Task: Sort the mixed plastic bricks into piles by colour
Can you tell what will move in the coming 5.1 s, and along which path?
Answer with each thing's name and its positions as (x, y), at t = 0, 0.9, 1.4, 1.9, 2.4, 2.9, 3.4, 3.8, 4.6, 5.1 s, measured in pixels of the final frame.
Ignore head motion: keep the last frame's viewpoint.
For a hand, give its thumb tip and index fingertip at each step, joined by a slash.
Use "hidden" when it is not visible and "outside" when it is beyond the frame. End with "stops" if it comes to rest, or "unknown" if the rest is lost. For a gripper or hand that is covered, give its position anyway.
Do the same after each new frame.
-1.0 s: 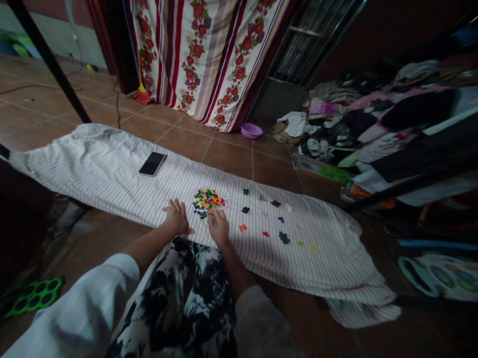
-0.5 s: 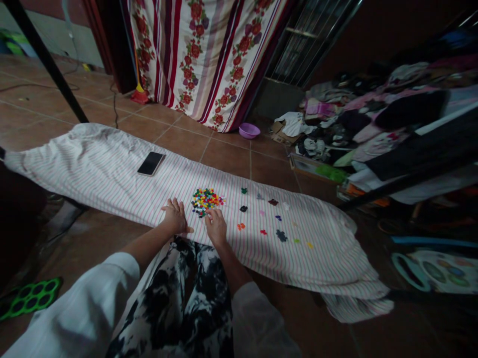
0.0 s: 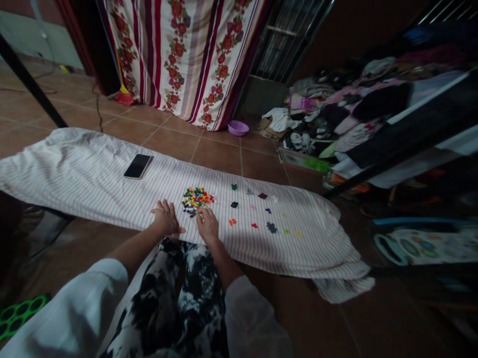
brown plastic brick: (199, 212) (231, 203) (247, 199) (259, 194) (259, 193) hidden hidden hidden hidden hidden

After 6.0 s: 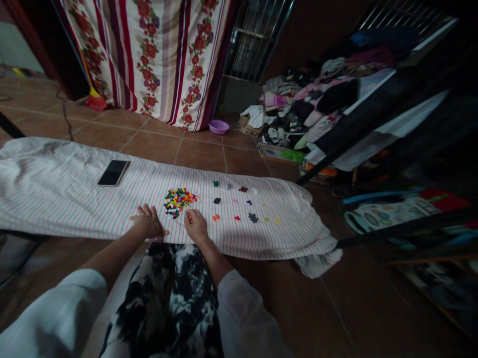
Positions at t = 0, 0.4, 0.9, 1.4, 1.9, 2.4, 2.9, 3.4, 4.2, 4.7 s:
light blue plastic brick: (186, 212) (186, 214) (251, 203) (262, 205) (270, 206) stops
right hand: (187, 216)/(183, 213) (188, 219)/(184, 215) (251, 205)/(249, 201) unknown

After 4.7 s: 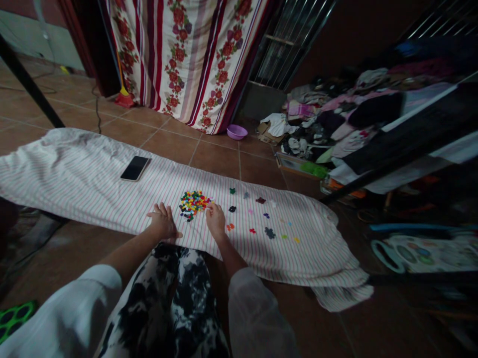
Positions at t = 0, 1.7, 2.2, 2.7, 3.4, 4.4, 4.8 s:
light blue plastic brick: (291, 224) hidden hidden (303, 226) (290, 224) (221, 188) (222, 189)
white plastic brick: (208, 207) (275, 207) (276, 206) hidden hidden hidden hidden
right hand: (210, 210)/(206, 208) (275, 208)/(275, 205) (277, 209)/(276, 201) (307, 231)/(303, 226) (292, 225)/(289, 223) (222, 190)/(219, 189) (223, 192)/(220, 187)

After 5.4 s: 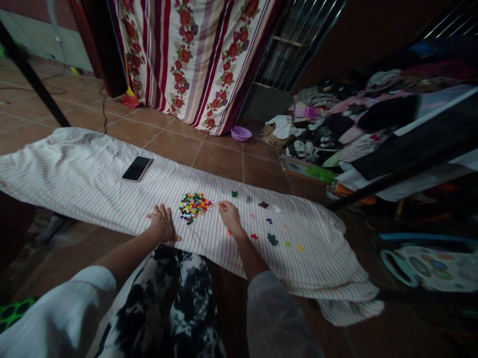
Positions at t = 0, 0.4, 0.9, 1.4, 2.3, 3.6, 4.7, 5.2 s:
light blue plastic brick: hidden hidden hidden (200, 198) (224, 190) stops
left hand: (182, 236)/(169, 208) (182, 236)/(169, 209) (183, 236)/(170, 209) (184, 236)/(170, 209) (183, 236)/(170, 209) (181, 234)/(168, 209) (167, 265)/(170, 254) (165, 260)/(169, 252)
right hand: (221, 207)/(218, 205) (216, 204)/(212, 203) (202, 199)/(198, 201) (199, 202)/(199, 201) (226, 191)/(222, 188) (208, 243)/(203, 239) (242, 324)/(236, 310) (238, 327)/(233, 313)

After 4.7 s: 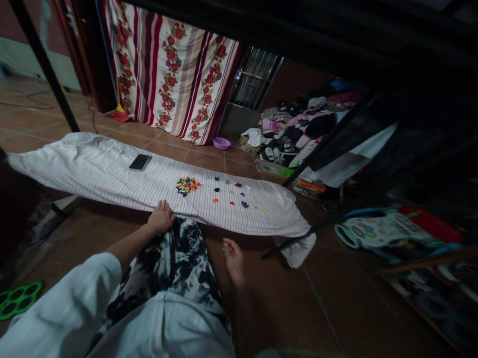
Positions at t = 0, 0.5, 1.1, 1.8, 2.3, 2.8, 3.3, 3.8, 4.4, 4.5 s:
pink plastic brick: hidden hidden hidden hidden (201, 187) (202, 187) (213, 183) (232, 191) (230, 191) hidden
left hand: (173, 217)/(174, 214) (172, 214)/(173, 213) (183, 210)/(182, 201) (182, 212)/(183, 203) (175, 195)/(174, 193) (171, 187)/(169, 187) stops
right hand: (226, 243)/(222, 241) (223, 246)/(220, 246) (206, 205)/(203, 204) (202, 188)/(200, 187) (202, 188)/(200, 188) (203, 189)/(202, 187) (215, 185)/(212, 184) (233, 192)/(230, 191) (231, 191)/(228, 190) (230, 189)/(227, 188)

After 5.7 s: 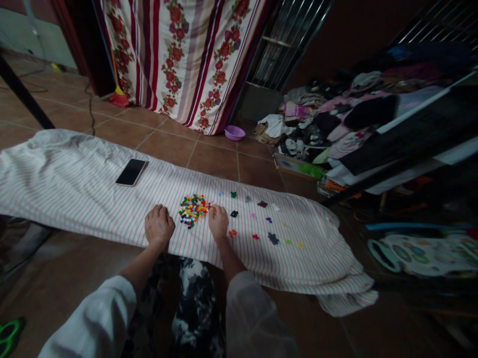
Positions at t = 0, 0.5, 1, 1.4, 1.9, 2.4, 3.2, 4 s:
yellow plastic brick: hidden (213, 209) (213, 208) (217, 209) (237, 215) (304, 244) (297, 243) (298, 245)
right hand: (213, 210)/(210, 208) (214, 209)/(211, 211) (214, 210)/(212, 206) (216, 210)/(215, 207) (238, 217)/(237, 213) (307, 247)/(303, 243) (297, 246)/(293, 241) (230, 236)/(229, 229)

